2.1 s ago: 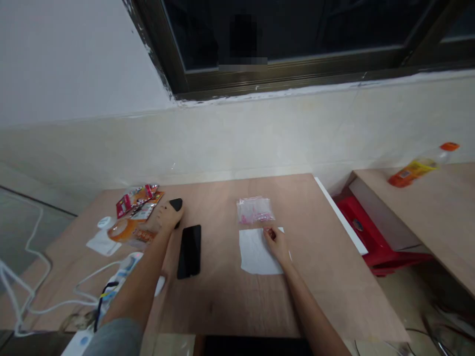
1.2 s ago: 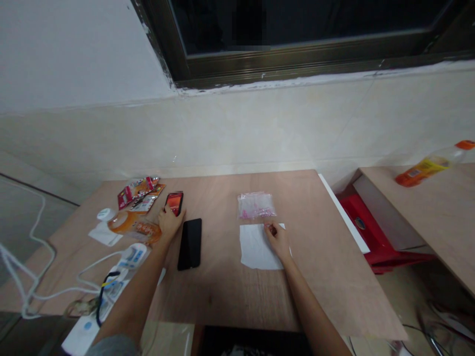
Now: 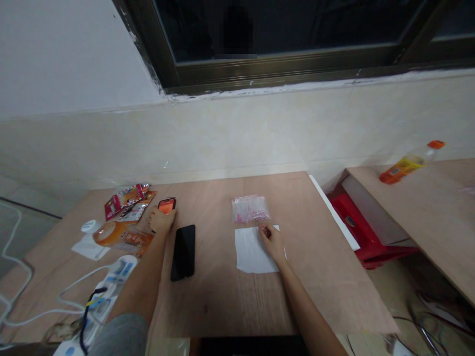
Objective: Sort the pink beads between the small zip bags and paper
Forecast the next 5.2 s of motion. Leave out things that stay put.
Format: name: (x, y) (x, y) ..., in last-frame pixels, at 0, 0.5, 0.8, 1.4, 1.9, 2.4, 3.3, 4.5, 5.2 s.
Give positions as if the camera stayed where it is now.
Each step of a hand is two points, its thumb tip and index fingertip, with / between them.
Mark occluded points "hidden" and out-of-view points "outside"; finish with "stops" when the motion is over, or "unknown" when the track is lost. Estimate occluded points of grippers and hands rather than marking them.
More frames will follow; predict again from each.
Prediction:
left hand: (175, 209)/(155, 207) (176, 209)/(158, 207) (202, 224)/(200, 219) (219, 238)/(219, 237) (220, 238)/(220, 238) (221, 239)/(221, 238) (222, 238)/(221, 238) (250, 221)/(249, 215) (222, 214)/(222, 216)

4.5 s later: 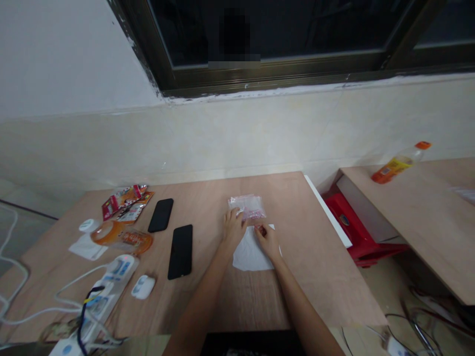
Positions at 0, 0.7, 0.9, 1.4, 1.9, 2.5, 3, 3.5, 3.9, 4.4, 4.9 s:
small clear zip bag: hidden (233, 215) (240, 225) (244, 228) (251, 231) (245, 224) (249, 232) (247, 229) (249, 234) (245, 238) (240, 240)
pink beads: hidden hidden hidden hidden hidden hidden hidden (245, 237) (251, 239) (258, 244) (258, 245)
left hand: (246, 220)/(246, 214) (218, 213)/(219, 214) (225, 219)/(225, 221) (235, 230)/(232, 226) (251, 238)/(254, 241) (248, 238)/(250, 245) (246, 238)/(249, 245) (239, 236)/(236, 230) (237, 237)/(242, 238) (236, 236)/(237, 231) (238, 239)/(232, 230)
right hand: (257, 228)/(254, 229) (257, 225)/(255, 224) (257, 229)/(250, 226) (255, 237)/(255, 241) (250, 241)/(250, 246) (254, 238)/(254, 243) (257, 238)/(251, 238) (252, 231)/(251, 237) (262, 229)/(256, 234) (255, 235)/(252, 241) (255, 233)/(257, 245)

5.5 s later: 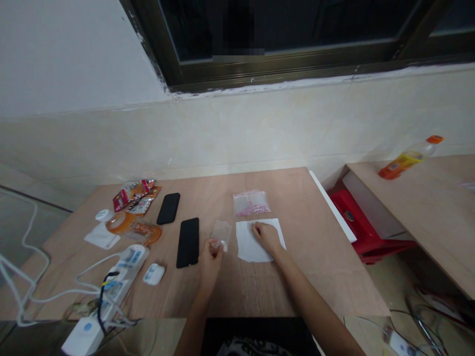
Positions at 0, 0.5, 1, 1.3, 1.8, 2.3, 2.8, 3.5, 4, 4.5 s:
small clear zip bag: hidden hidden hidden hidden hidden hidden (242, 203) (243, 202) (248, 238) (240, 243)
left hand: (224, 245)/(217, 242) (182, 201)/(169, 195) (179, 203)/(164, 197) (178, 203)/(164, 196) (178, 203)/(165, 196) (178, 203)/(165, 196) (229, 194)/(230, 189) (237, 198)/(238, 199) (252, 241)/(257, 243) (235, 239)/(230, 238)
right hand: (253, 225)/(256, 234) (253, 229)/(255, 232) (253, 229)/(255, 233) (253, 229)/(255, 233) (254, 229)/(255, 232) (253, 228)/(255, 231) (254, 229)/(255, 231) (258, 225)/(258, 229) (253, 232)/(252, 244) (250, 241)/(251, 248)

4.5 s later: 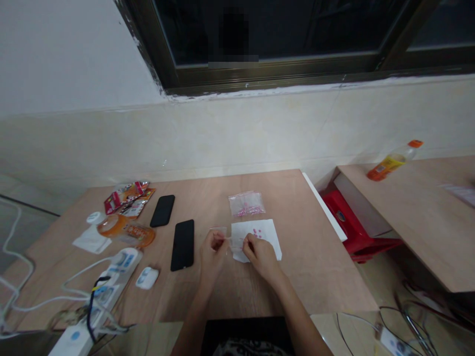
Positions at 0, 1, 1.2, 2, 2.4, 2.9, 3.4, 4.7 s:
small clear zip bag: (235, 244) (239, 247) (238, 247) (236, 245) (234, 245) (233, 250) (217, 235) (217, 238)
left hand: (230, 240)/(225, 239) (239, 253)/(236, 236) (240, 255)/(234, 233) (236, 257)/(224, 231) (229, 247)/(225, 233) (228, 254)/(230, 242) (216, 250)/(215, 241) (235, 249)/(227, 231)
right hand: (245, 242)/(245, 249) (246, 245)/(247, 248) (244, 240)/(242, 248) (248, 234)/(242, 239) (247, 235)/(247, 247) (249, 233)/(251, 246) (267, 213)/(267, 226) (257, 215)/(257, 226)

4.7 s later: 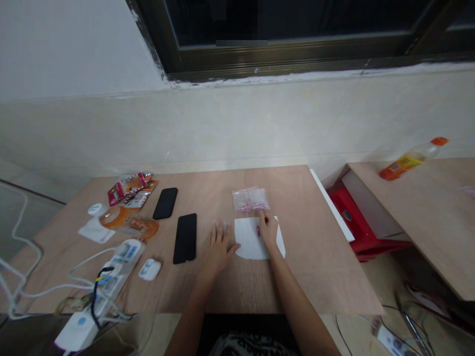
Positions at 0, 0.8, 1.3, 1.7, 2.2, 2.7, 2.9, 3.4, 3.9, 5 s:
small clear zip bag: hidden (251, 199) (251, 199) (251, 199) (252, 200) (250, 206) (247, 209) (248, 215) (246, 215) (244, 231)
left hand: (238, 244)/(230, 226) (246, 238)/(239, 218) (269, 213)/(264, 205) (270, 214)/(267, 207) (265, 210)/(263, 202) (243, 210)/(235, 203) (236, 211)/(228, 207) (254, 222)/(251, 218) (250, 226)/(251, 227) (248, 235)/(251, 227)
right hand: (262, 212)/(261, 223) (260, 213)/(260, 224) (256, 217)/(253, 211) (258, 217)/(254, 211) (263, 213)/(259, 219) (269, 211)/(262, 218) (266, 215)/(259, 219) (258, 224)/(257, 226) (255, 228)/(254, 233) (260, 231)/(255, 231)

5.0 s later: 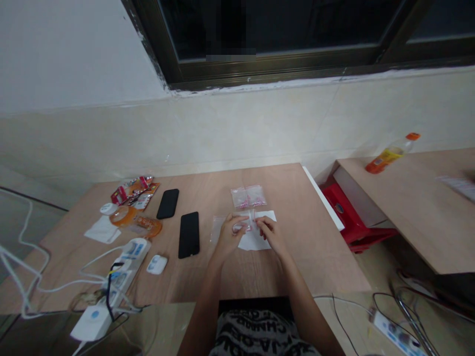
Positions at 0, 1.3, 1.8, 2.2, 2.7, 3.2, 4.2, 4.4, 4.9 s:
small clear zip bag: (243, 223) (228, 222) (221, 221) (222, 221) (223, 220) stops
small clear zip bag: (256, 196) (256, 196) (256, 196) (256, 196) (256, 196) (256, 196) (256, 194) (256, 194) (240, 193)
left hand: (247, 226)/(250, 219) (234, 235)/(235, 228) (222, 240)/(218, 228) (223, 245)/(219, 233) (226, 249)/(220, 235) (236, 235)/(235, 224) (255, 208)/(260, 201) (253, 206)/(258, 199) (234, 199)/(239, 192)
right hand: (257, 222)/(253, 223) (264, 213)/(264, 224) (270, 203)/(269, 214) (264, 203)/(263, 214) (260, 205)/(260, 215) (260, 205)/(259, 214) (262, 204)/(256, 211) (262, 204)/(256, 213) (258, 203)/(253, 213)

